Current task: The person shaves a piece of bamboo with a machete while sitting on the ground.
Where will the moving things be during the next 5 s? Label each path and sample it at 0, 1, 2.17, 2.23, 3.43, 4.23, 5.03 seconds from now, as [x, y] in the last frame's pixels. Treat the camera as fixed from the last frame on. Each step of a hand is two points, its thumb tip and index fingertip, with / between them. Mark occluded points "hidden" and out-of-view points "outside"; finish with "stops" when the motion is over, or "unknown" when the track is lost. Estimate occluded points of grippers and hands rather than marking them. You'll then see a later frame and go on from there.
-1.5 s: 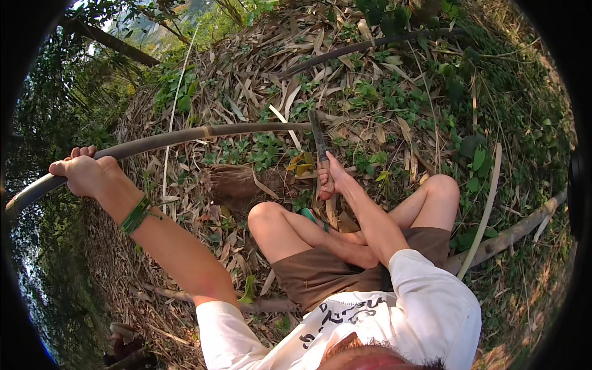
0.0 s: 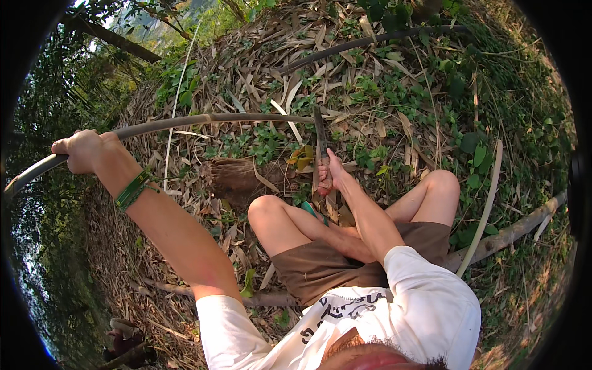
long split bamboo strip: [180, 121] [185, 110] [187, 108] [180, 116] [156, 156] [94, 125] [227, 93]
machete with reddish handle: [321, 143] [326, 135] [325, 120] [323, 124] [318, 117] [356, 120] [387, 103]
left hand: [55, 146]/[74, 135] [40, 151]/[59, 127] [49, 143]/[69, 126] [52, 148]/[72, 131] [52, 215]/[68, 165] [34, 170]/[49, 141] [244, 88]/[233, 87]
right hand: [328, 146]/[322, 162] [332, 139]/[327, 152] [317, 134]/[311, 142] [322, 136]/[316, 143] [318, 150]/[327, 159] [350, 158]/[357, 165] [365, 193]/[373, 193]

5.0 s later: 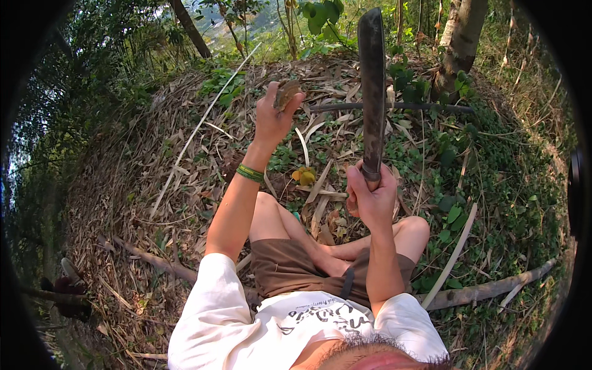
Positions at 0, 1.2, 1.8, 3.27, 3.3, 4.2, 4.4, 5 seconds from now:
long split bamboo strip: [288, 93] [290, 230] [322, 217] [339, 185] [339, 186] [347, 156] [342, 150] [338, 163]
machete with reddish handle: [373, 120] [353, 165] [374, 151] [321, 230] [325, 228] [330, 209] [317, 214] [356, 155]
left hand: [299, 94]/[292, 92] [237, 274]/[248, 278] [304, 270]/[290, 241] [316, 257]/[316, 241] [316, 258]/[316, 243] [313, 255]/[315, 240] [311, 250]/[313, 236] [306, 258]/[308, 246]
right hand: [349, 168]/[354, 174] [331, 179]/[337, 179] [349, 176]/[354, 173] [350, 231]/[354, 224] [354, 225]/[358, 219] [359, 209]/[362, 201] [351, 216]/[357, 209] [370, 185]/[379, 184]

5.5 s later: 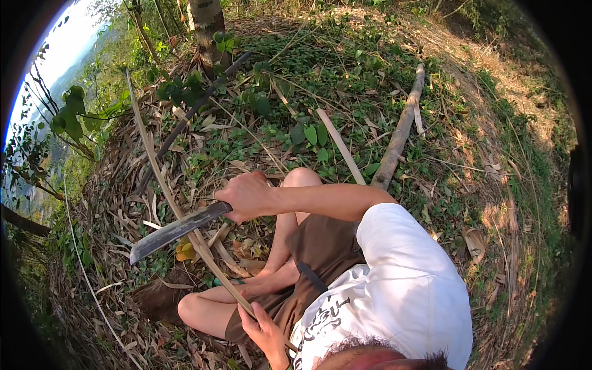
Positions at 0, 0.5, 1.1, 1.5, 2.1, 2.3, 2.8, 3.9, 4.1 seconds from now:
long split bamboo strip: [178, 211] [192, 239] [193, 228] [195, 223] [199, 235] [191, 236] [197, 247] [203, 233] [210, 227]
machete with reddish handle: [192, 222] [178, 188] [212, 255] [221, 256] [171, 175] [206, 242] [195, 225] [172, 162] [171, 104]
left hand: [252, 304]/[245, 294] [254, 308]/[242, 297] [263, 308]/[249, 296] [268, 309]/[248, 298] [268, 311]/[251, 301] [263, 312]/[247, 302] [258, 311]/[243, 301] [277, 326]/[265, 312] [280, 333]/[268, 318]
right hand: [230, 221]/[233, 210] [216, 198]/[220, 192] [224, 217]/[225, 207] [229, 211]/[226, 202] [216, 188]/[218, 178] [220, 209]/[220, 200] [217, 201]/[211, 194] [202, 149]/[204, 144] [200, 118]/[203, 113]

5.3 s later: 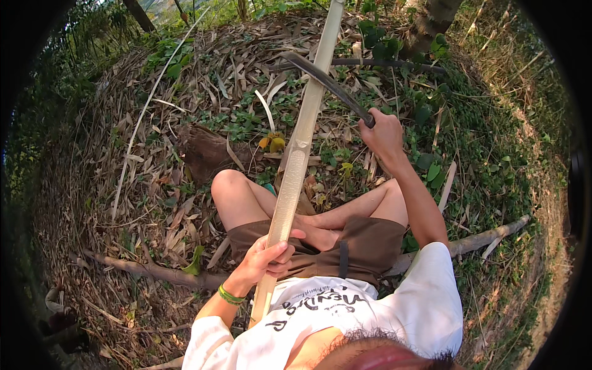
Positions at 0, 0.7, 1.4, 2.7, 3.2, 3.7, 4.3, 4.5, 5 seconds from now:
long split bamboo strip: [299, 153] [281, 147] [285, 143] [314, 144] [304, 149] [296, 151] [304, 158] [301, 153] [292, 154]
machete with reddish handle: [335, 88] [368, 105] [348, 127] [345, 100] [323, 125] [365, 87] [358, 88] [358, 83] [328, 93]
left hand: [284, 240]/[301, 233] [274, 230]/[289, 222] [276, 226]/[291, 218] [269, 273]/[285, 268] [266, 271]/[280, 264] [262, 274]/[277, 268] [257, 255]/[269, 243] [267, 225]/[263, 208] [264, 202]/[280, 213]
right hand: [355, 135]/[366, 130] [395, 134]/[403, 133] [377, 149]/[384, 146] [376, 113]/[381, 110] [358, 126]/[365, 125] [360, 113]/[365, 124] [322, 111]/[334, 116] [320, 110]/[332, 116] [330, 131]/[340, 139]

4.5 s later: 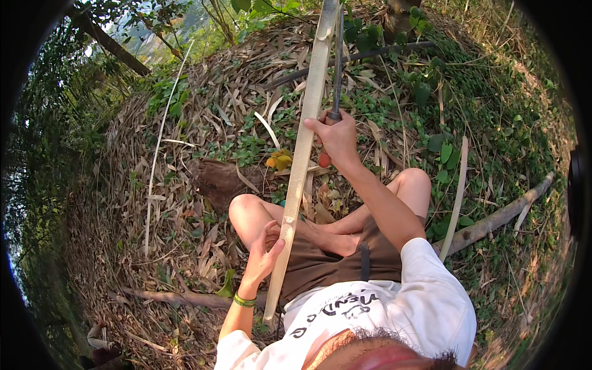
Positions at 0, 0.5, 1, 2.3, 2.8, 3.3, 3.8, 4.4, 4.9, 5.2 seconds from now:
long split bamboo strip: [300, 166] [292, 169] [284, 177] [301, 180] [306, 181] [302, 177] [303, 179] [306, 174] [304, 181] [294, 166]
machete with reddish handle: [337, 83] [309, 102] [281, 202] [309, 150] [322, 132] [324, 122] [366, 54] [336, 98] [313, 164] [359, 77]
left hand: [283, 240]/[278, 225] [274, 219]/[292, 227] [281, 212]/[294, 212] [291, 250]/[300, 254] [285, 257]/[297, 264] [299, 246]/[295, 251] [297, 259]/[285, 265] [300, 250]/[289, 256] [299, 251]/[288, 255] [291, 257]/[280, 262]
right hand: [307, 121]/[320, 123] [319, 140]/[334, 143] [306, 215]/[327, 195] [337, 138]/[360, 131] [343, 134]/[362, 129] [350, 139]/[372, 138] [374, 83]/[393, 97] [352, 123]/[377, 120] [336, 153]/[360, 140] [378, 90]/[397, 109]

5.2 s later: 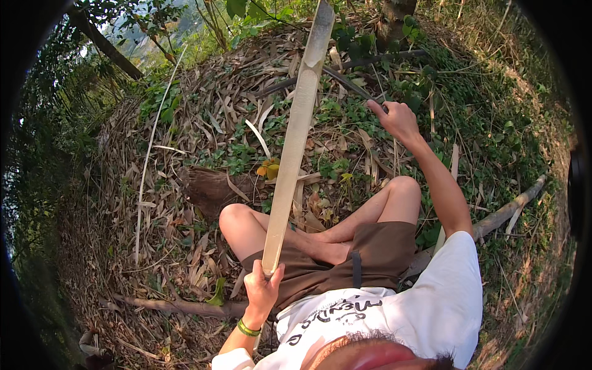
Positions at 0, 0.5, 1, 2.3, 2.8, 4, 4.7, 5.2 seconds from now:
long split bamboo strip: [288, 176] [302, 181] [276, 178] [290, 182] [231, 193] [180, 200] [214, 185] [231, 233]
machete with reddish handle: [354, 88] [333, 117] [306, 142] [362, 87] [373, 106] [294, 119] [342, 123] [317, 126]
left hand: [284, 267]/[273, 271] [292, 259]/[278, 262] [284, 233]/[277, 235] [286, 256]/[275, 261] [254, 260]/[249, 259] [154, 230]/[168, 204] [148, 277]/[152, 228] [171, 345]/[179, 285]
right hand: [373, 101]/[391, 119] [359, 144]/[375, 147] [322, 157]/[349, 146] [376, 103]/[388, 125] [377, 130]/[383, 147] [278, 151]/[288, 157] [314, 123]/[321, 129] [311, 155]/[317, 164]

